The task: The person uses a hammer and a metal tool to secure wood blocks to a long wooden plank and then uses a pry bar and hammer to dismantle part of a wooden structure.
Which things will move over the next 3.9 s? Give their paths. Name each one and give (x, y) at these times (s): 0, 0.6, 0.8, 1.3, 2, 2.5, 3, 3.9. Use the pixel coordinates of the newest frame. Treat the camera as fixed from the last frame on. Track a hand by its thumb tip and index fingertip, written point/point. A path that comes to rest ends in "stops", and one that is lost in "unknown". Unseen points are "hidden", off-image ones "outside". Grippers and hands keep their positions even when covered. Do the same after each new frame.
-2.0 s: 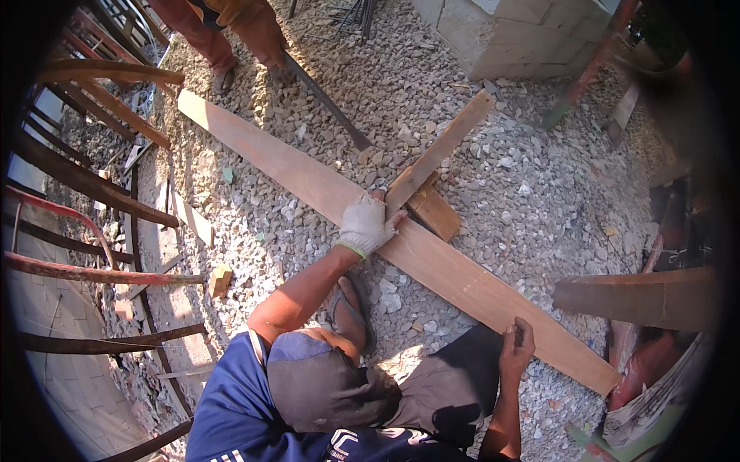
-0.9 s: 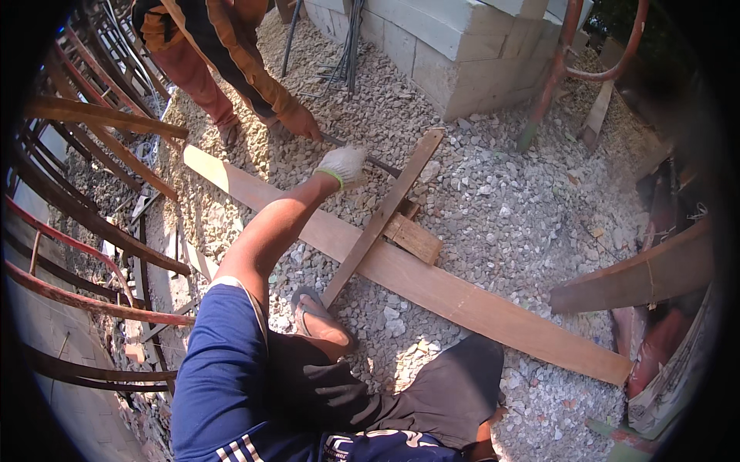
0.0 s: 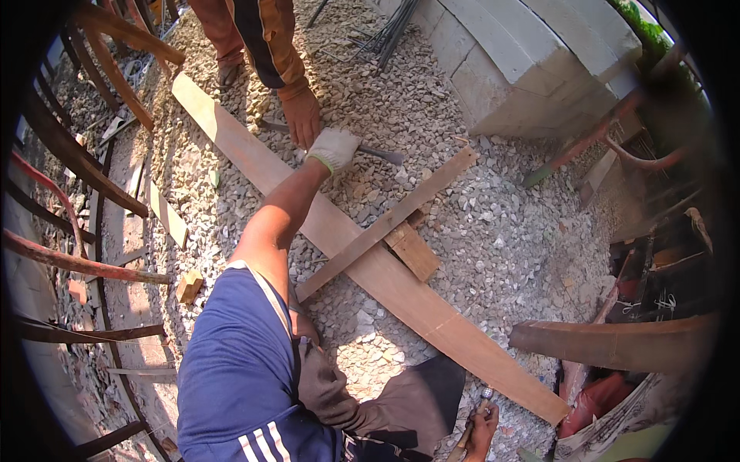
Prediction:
metal pry bar: (333, 142) (359, 204) (369, 217) (352, 219) (284, 214) (278, 194) (284, 192) (218, 205)
wooden-handled hammer: (468, 432) (452, 394) (446, 387) (438, 329) (417, 274) (437, 253) (433, 278) (406, 295)
left hand: (348, 152)/(345, 148) (354, 181)/(340, 203) (378, 201)/(357, 215) (390, 201)/(372, 210) (399, 179)/(384, 189) (390, 161)/(370, 186) (385, 156)/(363, 189) (315, 156)/(306, 191)
right hand: (475, 414)/(484, 405) (450, 366)/(456, 354) (440, 364)/(448, 351) (433, 326)/(451, 284) (425, 285)/(422, 243) (429, 267)/(447, 230) (431, 289)/(436, 251) (416, 297)/(384, 292)

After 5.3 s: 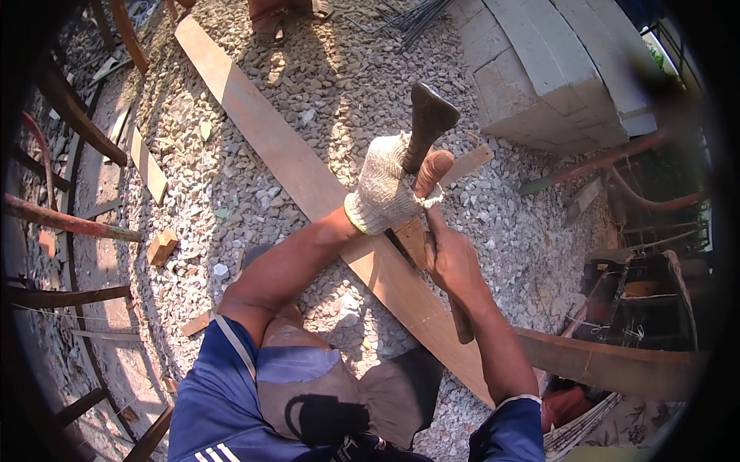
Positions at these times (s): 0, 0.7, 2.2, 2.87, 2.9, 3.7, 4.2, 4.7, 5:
narrow wooden batten: (347, 239) (347, 239) (350, 240) (350, 225) (350, 224) (356, 235) (362, 232) (363, 233) (361, 226)
metal pry bar: (410, 167) (377, 166) (303, 249) (310, 242) (311, 242) (328, 249) (332, 245) (328, 243) (340, 221)
wooden-handled hammer: (445, 266) (489, 275) (481, 308) (449, 317) (448, 317) (543, 325) (488, 267) (461, 305) (453, 307)
left hand: (457, 157)/(432, 169) (392, 134)/(378, 168) (341, 262)/(330, 244) (357, 245)/(332, 232) (359, 243)/(335, 230) (361, 246)/(360, 234) (361, 246)/(363, 229) (357, 247)/(356, 223) (360, 239)/(357, 218)
right hand: (434, 242)/(435, 196) (446, 263)/(454, 234) (450, 314)/(484, 293) (432, 317)/(454, 289) (431, 316)/(453, 289) (481, 295)/(500, 278) (452, 263)/(459, 242) (450, 291)/(461, 273) (442, 289)/(448, 282)

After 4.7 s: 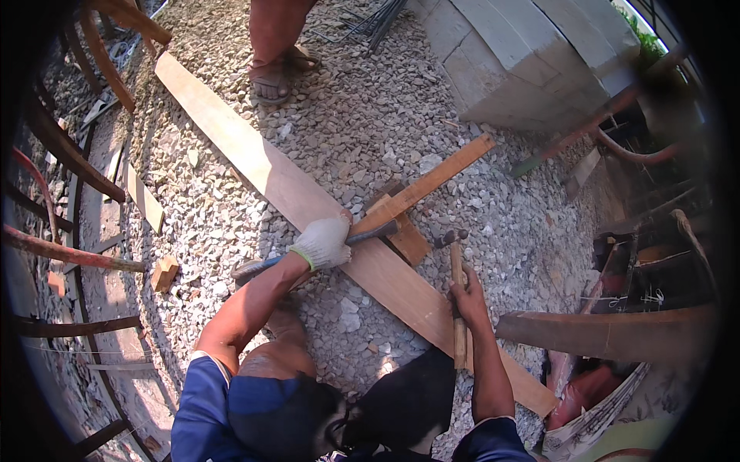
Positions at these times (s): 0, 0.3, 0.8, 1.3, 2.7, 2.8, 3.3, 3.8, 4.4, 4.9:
narrow wooden batten: (350, 234) (347, 227) (356, 231) (347, 240) (376, 238) stops
metal pry bar: (318, 249) (328, 226) (327, 222) (336, 161) (453, 209) (446, 205) (430, 198) (429, 190) (428, 179) (397, 163)
wooden-handled hammer: (459, 295) (454, 298) (459, 308) (459, 308) (478, 292) (490, 285) (543, 208) (525, 239) (602, 187) (526, 243)
left hand: (348, 250)/(343, 227) (348, 241)/(344, 222) (348, 226)/(347, 218) (369, 159)/(354, 176) (458, 212)/(433, 209) (463, 207)/(441, 205) (460, 193)/(439, 198) (454, 181)/(433, 187) (458, 170)/(431, 182) (422, 145)/(403, 157)
right hand: (450, 284)/(460, 264) (443, 283)/(449, 276) (445, 169)/(434, 168) (421, 171)/(433, 174) (419, 305)/(437, 282) (424, 293)/(448, 261) (467, 233)/(470, 181) (471, 262)/(477, 216) (523, 220)/(561, 169) (464, 271)/(508, 245)

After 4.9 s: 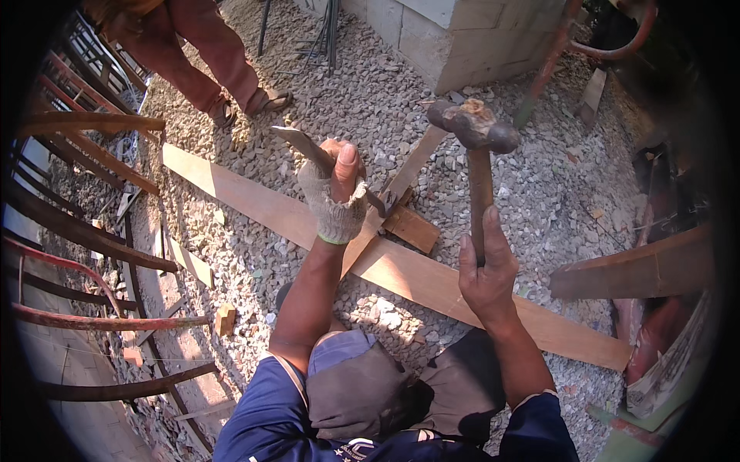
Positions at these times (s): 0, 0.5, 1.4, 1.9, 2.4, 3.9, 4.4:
narrow wooden batten: (361, 240) (361, 240) (361, 240) (361, 240) (361, 240) (357, 257) (347, 264)
metal pry bar: (338, 173) (362, 172) (373, 280) (368, 278) (349, 282) (526, 203) (526, 203)
wooden-handled hammer: (481, 202) (456, 273) (440, 291) (452, 261) stops
left hand: (354, 149)/(350, 163) (389, 156)/(380, 171) (389, 346)/(376, 324) (361, 380)/(366, 350) (330, 368)/(342, 360) (339, 264)/(336, 263) (351, 261)/(340, 262)
right hand: (460, 245)/(484, 207) (452, 286)/(461, 248) (430, 296)/(448, 269) (430, 249)/(447, 235) (337, 295)/(341, 294) (461, 392)/(446, 386) (461, 286)/(447, 304)

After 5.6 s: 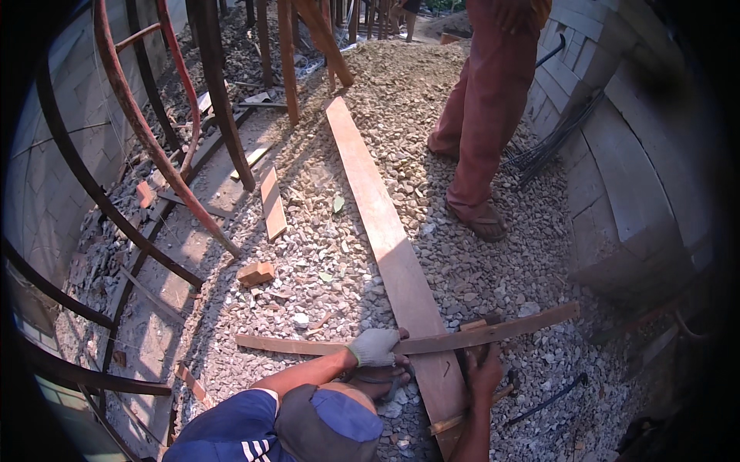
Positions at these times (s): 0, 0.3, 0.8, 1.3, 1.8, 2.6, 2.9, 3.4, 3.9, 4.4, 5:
long wide wooden plank: (421, 326) (421, 326) (421, 326) (421, 326) (421, 326) (421, 326) (421, 326) (421, 326) (424, 355) (402, 371) (392, 389)
narrow wooden batten: (407, 346) (405, 347) (417, 344) (432, 320) (445, 320) (465, 332) (465, 315) (473, 341) stops
wooden-handled hammer: (474, 408) (474, 408) (474, 408) (474, 408) (474, 408) (474, 408) (474, 408) (474, 408) (474, 408) (491, 431) outside
chunky wooden block: (478, 344) (476, 344) (475, 350) (474, 351) (542, 369) stops
left hand: (404, 359)/(405, 337) (403, 359)/(403, 337) (362, 364)/(366, 336) (370, 335)/(376, 315) (423, 329)/(433, 311) (465, 342)/(481, 333) (465, 333)/(475, 327) (458, 355)/(469, 341) (442, 380)/(443, 362) (418, 397)/(419, 371) (393, 402)/(398, 382)
right hand: (469, 356)/(492, 340) (472, 355)/(489, 342) (487, 356)/(495, 352) (460, 367)/(487, 363) (538, 386)/(545, 390) (441, 380)/(454, 378) (448, 371)/(453, 372) (506, 434)/(519, 432) (506, 397)/(523, 396) (497, 411)/(485, 416) (548, 460)/outside

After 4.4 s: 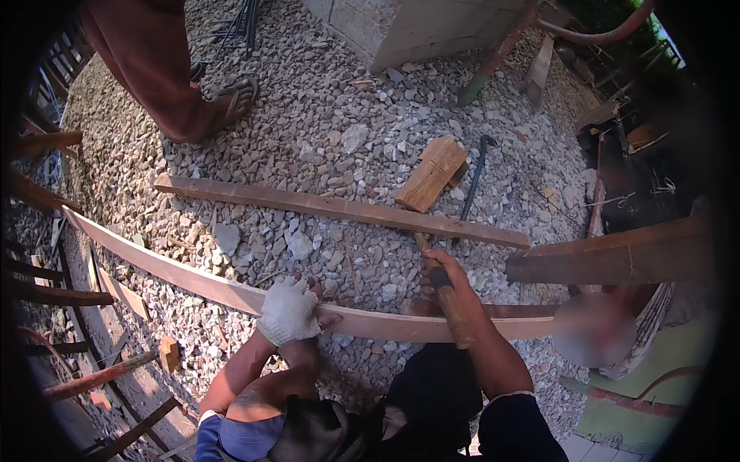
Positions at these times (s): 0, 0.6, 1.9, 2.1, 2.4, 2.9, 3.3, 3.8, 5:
long wide wooden plank: (303, 312) (319, 331) (280, 328) (268, 323) (266, 325) (288, 323) (291, 319) (288, 323) (240, 311)
narrow wooden batten: (347, 209) (347, 209) (319, 214) (273, 239) (235, 273) (268, 291) (260, 282) (263, 297) (240, 285)
wooden-handled hammer: (439, 281) (543, 270) (473, 213) stops
left hand: (338, 320)/(314, 297) (324, 347)/(307, 328) (333, 352)/(320, 333) (339, 343)/(325, 329) (336, 346)/(323, 333) (319, 338)/(315, 325) (317, 335)/(314, 319) (316, 337)/(312, 324) (281, 317)/(262, 281)
right hand: (428, 250)/(423, 264) (533, 243)/(530, 249) (435, 270)/(453, 267) (391, 282)/(412, 278) (313, 301)/(341, 295) (271, 301)/(293, 300) (263, 297)/(283, 295) (274, 309)/(297, 301) (286, 311)/(304, 304)

